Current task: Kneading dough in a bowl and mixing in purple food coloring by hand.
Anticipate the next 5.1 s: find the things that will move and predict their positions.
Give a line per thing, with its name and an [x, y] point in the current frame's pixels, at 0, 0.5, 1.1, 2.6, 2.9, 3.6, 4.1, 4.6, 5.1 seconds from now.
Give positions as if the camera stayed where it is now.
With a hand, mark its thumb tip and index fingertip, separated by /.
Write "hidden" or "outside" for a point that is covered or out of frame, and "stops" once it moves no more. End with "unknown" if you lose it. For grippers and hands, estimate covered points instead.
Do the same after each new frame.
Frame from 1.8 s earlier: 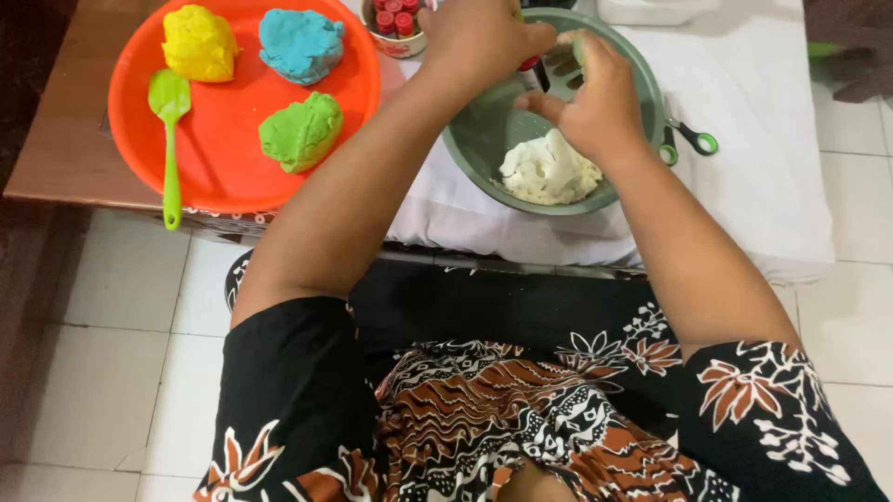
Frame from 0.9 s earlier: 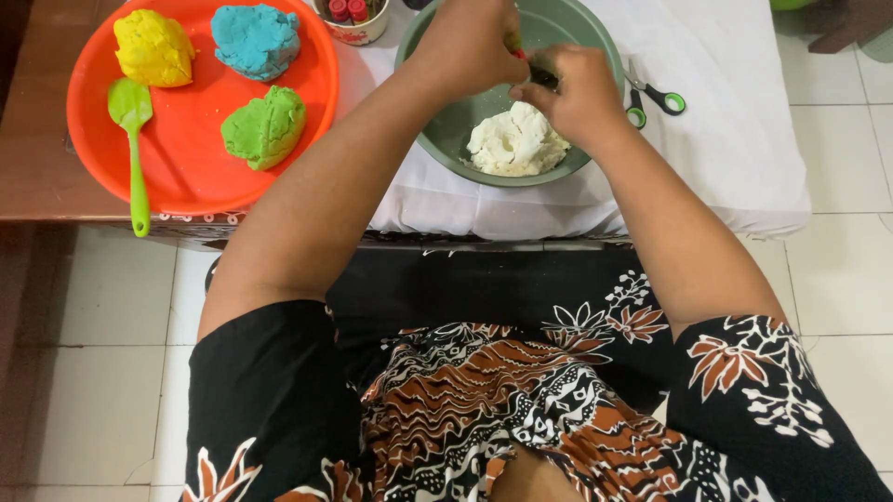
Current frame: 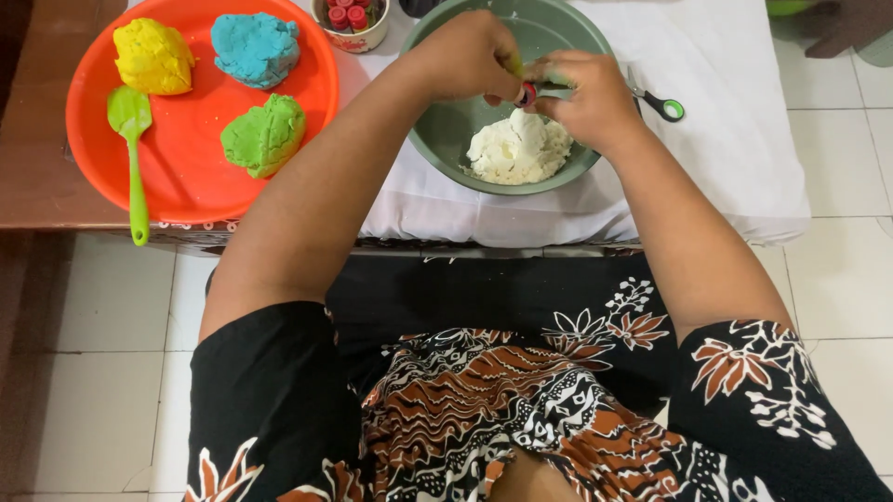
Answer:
small red-capped food coloring bottle: [533, 92] [529, 96] [529, 96] [539, 96] [541, 96] outside [341, 6] hidden hidden
gray-green plastic mixing bowl: [509, 89] [509, 89] [509, 89] [509, 89] [509, 89] [509, 89] [509, 89] [516, 85] [528, 94]
left hand: [514, 100]/[508, 96] [512, 109]/[515, 96] [509, 114]/[516, 93] [519, 97]/[504, 81] [523, 99]/[512, 88] [322, 2]/outside [350, 7]/outside [421, 104]/[418, 101] [428, 75]/[429, 75]
right hand: [528, 111]/[527, 76] [528, 107]/[530, 79] [541, 104]/[532, 84] [523, 115]/[525, 94] [524, 120]/[537, 94] [532, 77]/[534, 33] [538, 66]/[543, 32] [515, 110]/[523, 92] [520, 137]/[535, 111]

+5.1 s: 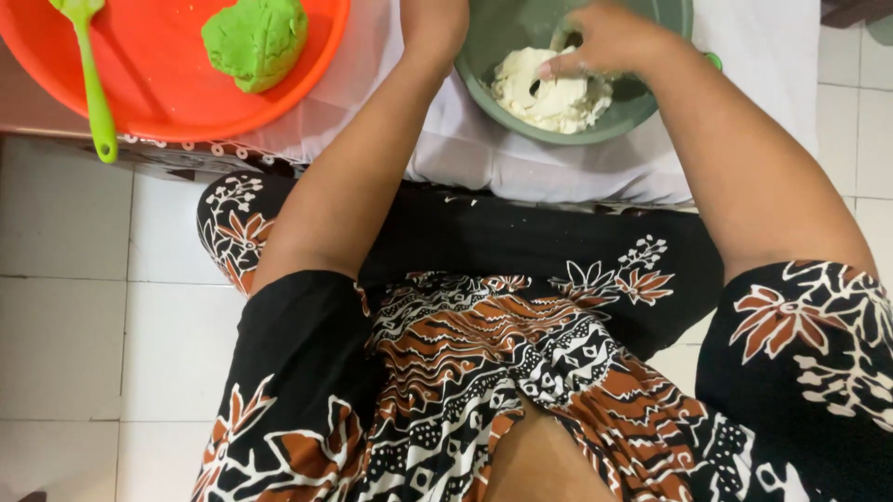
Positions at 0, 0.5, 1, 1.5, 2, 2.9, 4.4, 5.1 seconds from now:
gray-green plastic mixing bowl: [572, 31] [570, 52] [572, 50] [583, 59] [584, 51] [586, 53] [587, 64] [574, 60]
crumbly white dough: [550, 91] [538, 127] [522, 117] [553, 123] [532, 117] [539, 109] [541, 121] [523, 110]
left hand: outside outside outside outside [483, 3]/outside [487, 13]/outside [481, 27]/outside [478, 33]/outside
right hand: [548, 80]/[566, 52] [490, 115]/[504, 126] [474, 94]/[489, 108] [512, 114]/[529, 102] [489, 127]/[495, 118] [493, 97]/[495, 89] [520, 45]/[532, 67] [480, 93]/[482, 69]

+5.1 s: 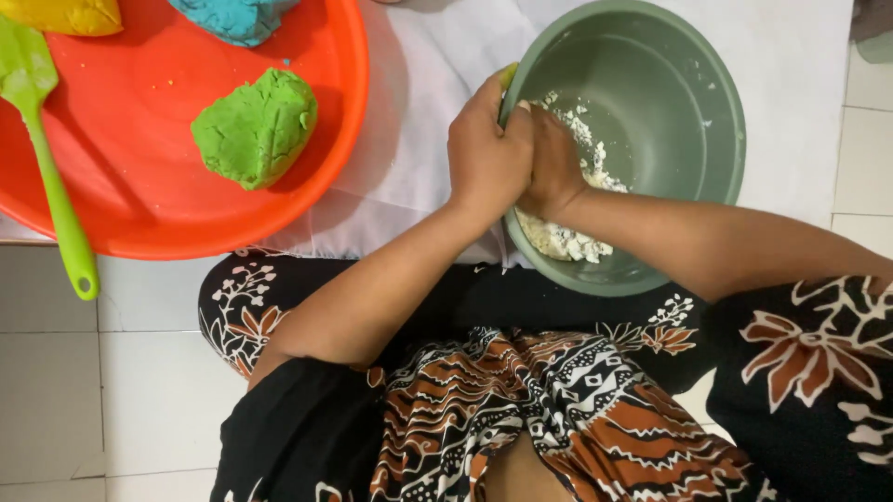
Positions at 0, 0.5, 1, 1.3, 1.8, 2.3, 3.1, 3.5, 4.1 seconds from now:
gray-green plastic mixing bowl: [621, 148] [607, 139] [622, 148] [627, 139] [644, 138] [631, 134] [620, 137] [622, 130] [617, 130]
crumbly white dough: [565, 202] [562, 185] [568, 208] [572, 199] [574, 182] [565, 200] [548, 181] [555, 190] [553, 181]
left hand: [517, 115]/[517, 69] [502, 90]/[497, 50] [522, 104]/[519, 62] outside [519, 124]/[507, 84] [519, 97]/[520, 75] [509, 73]/[510, 30] [515, 86]/[517, 40] [506, 80]/[503, 32]
right hand: [505, 156]/[507, 130] [542, 150]/[551, 105] [505, 181]/[536, 180] [517, 156]/[530, 163] [540, 110]/[565, 112] [513, 169]/[542, 181] [547, 139]/[548, 161] [511, 130]/[512, 139] [516, 195]/[532, 190]

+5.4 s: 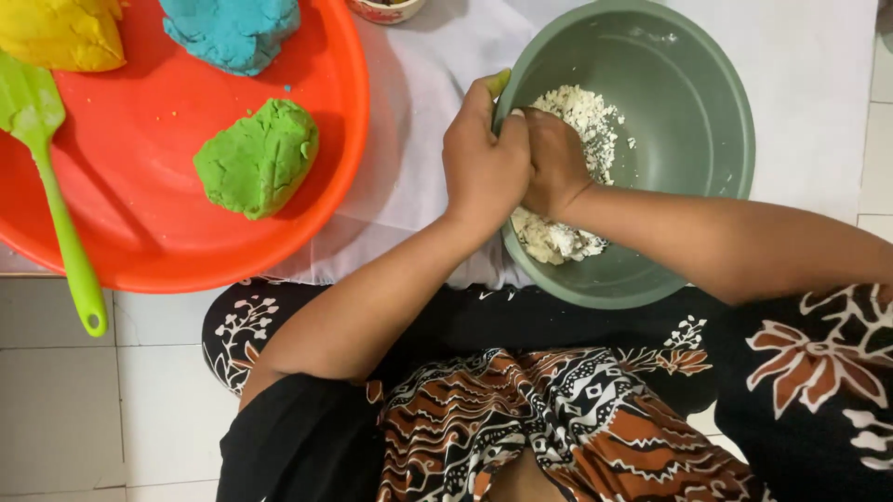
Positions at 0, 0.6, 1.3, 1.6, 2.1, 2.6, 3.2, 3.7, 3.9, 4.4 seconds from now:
gray-green plastic mixing bowl: [624, 153] [615, 154] [630, 158] [602, 152] [619, 150] [621, 149] [626, 151] [613, 158] [617, 156] [623, 152]
crumbly white dough: [561, 202] [564, 189] [572, 208] [553, 208] [566, 198] [561, 189] [568, 199] [561, 191] [570, 189] [571, 170]
left hand: [511, 124]/[510, 77] [498, 111]/[495, 66] [506, 170]/[493, 117] [485, 79]/[493, 63] [496, 119]/[494, 73] [498, 115]/[499, 76] [506, 125]/[504, 90] [497, 126]/[493, 88] [503, 134]/[499, 91] [500, 133]/[496, 78]
right hand: [505, 148]/[511, 147] [552, 165]/[553, 145] [517, 158]/[534, 166] [532, 199]/[536, 183] [521, 186]/[533, 188] [544, 143]/[524, 113] [511, 114]/[513, 123] [542, 198]/[533, 189] [525, 193]/[525, 184] [555, 128]/[588, 147]

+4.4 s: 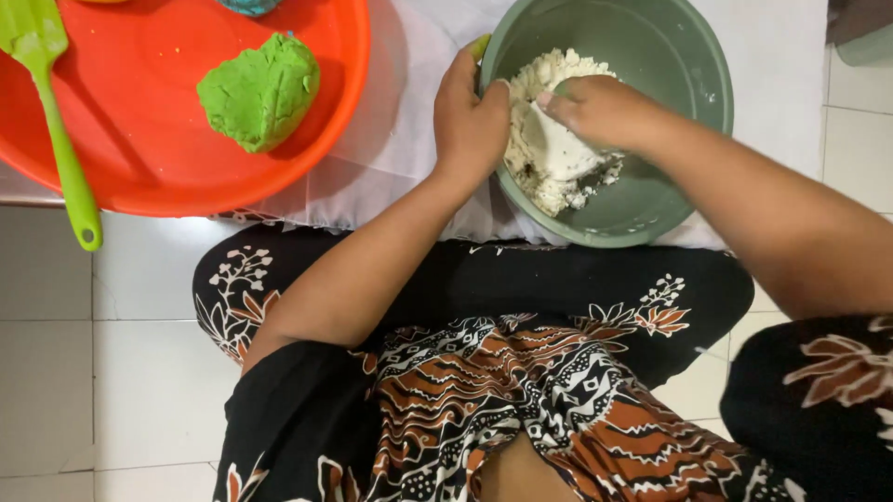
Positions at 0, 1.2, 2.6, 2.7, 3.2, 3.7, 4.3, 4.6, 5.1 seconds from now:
gray-green plastic mixing bowl: [606, 110] [600, 104] [651, 118] [619, 125] [657, 133] [580, 126] stops
crumbly white dough: [558, 139] [557, 142] [588, 141] [564, 153] [594, 153] [540, 147] [531, 158] [535, 153] [536, 161]
left hand: [494, 93]/[491, 41] [491, 88]/[480, 31] [530, 72]/[546, 20] [503, 103]/[504, 56] [525, 131]/[524, 87] [466, 88]/[482, 51] [468, 84]/[481, 50] [476, 97]/[488, 59] [462, 81]/[474, 52]
right hand: [544, 96]/[573, 120] [540, 131]/[539, 98] [574, 97]/[586, 56] [541, 116]/[546, 76] [591, 101]/[584, 87] [584, 82]/[546, 61] [514, 106]/[513, 130] [473, 127]/[480, 129] [493, 96]/[526, 101]

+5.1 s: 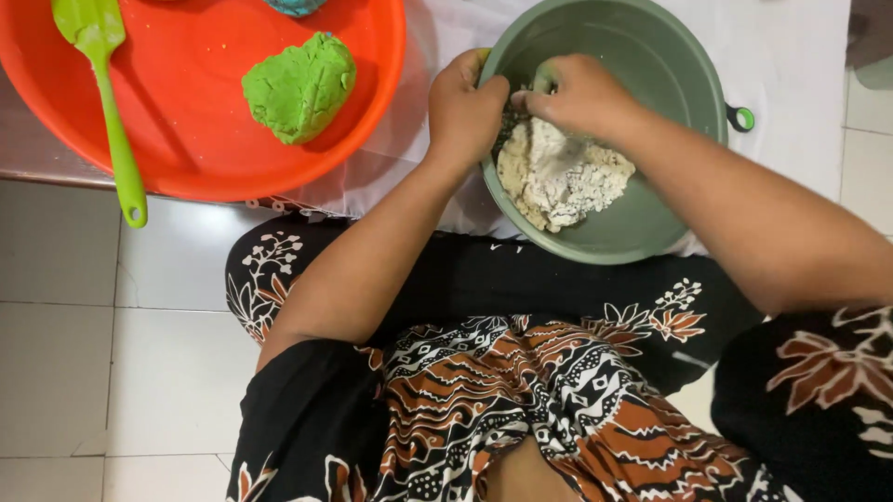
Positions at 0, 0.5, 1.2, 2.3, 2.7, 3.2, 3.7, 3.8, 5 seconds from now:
gray-green plastic mixing bowl: [603, 127] [598, 122] [599, 127] [605, 116] [613, 123] [636, 109] [639, 115] [638, 116] [644, 122]
crumbly white dough: [558, 167] [562, 155] [565, 167] [563, 149] [570, 158] [587, 145] [588, 152] [588, 152] [598, 152]
left hand: [493, 87]/[506, 60] [495, 100]/[503, 64] [490, 92]/[494, 50] [497, 72]/[505, 42] [510, 87]/[517, 50] [482, 138]/[477, 137] [470, 210]/[474, 201] [470, 205]/[470, 203] [542, 63]/[531, 66]
right hand: [520, 104]/[551, 109] [499, 166]/[499, 154] [528, 163]/[529, 138] [550, 88]/[530, 83] [501, 136]/[506, 123] [544, 52]/[546, 67] [536, 72]/[538, 87] [535, 72]/[541, 88] [549, 166]/[547, 162]

